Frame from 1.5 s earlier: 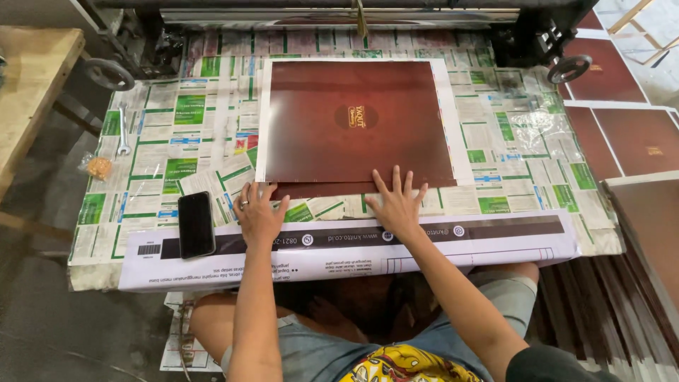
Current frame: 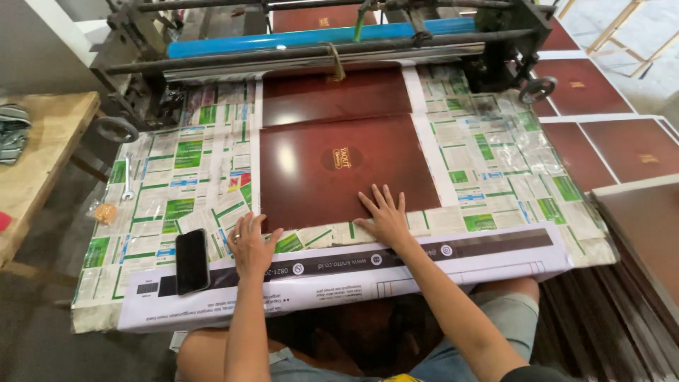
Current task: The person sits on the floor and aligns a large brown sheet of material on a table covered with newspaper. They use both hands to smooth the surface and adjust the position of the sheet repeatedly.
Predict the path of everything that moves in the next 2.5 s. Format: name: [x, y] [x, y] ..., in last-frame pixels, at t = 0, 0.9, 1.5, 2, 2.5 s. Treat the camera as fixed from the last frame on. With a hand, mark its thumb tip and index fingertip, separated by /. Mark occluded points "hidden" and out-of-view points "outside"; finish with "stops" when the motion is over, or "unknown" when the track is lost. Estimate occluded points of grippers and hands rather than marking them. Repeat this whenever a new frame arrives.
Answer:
brown printed sheet with gold logo: [344, 164] [353, 155] [343, 147] [343, 120] [341, 98]
brown printed sheet with gold logo: hidden [338, 205] [346, 199] [351, 194] [352, 176]
left hand: [282, 230]/[262, 213] [306, 247]/[285, 231] [334, 252]/[313, 227] stops
right hand: [354, 223]/[360, 192] [375, 184]/[374, 185] [356, 223]/[362, 197] [357, 186]/[365, 161] [352, 164]/[362, 140]

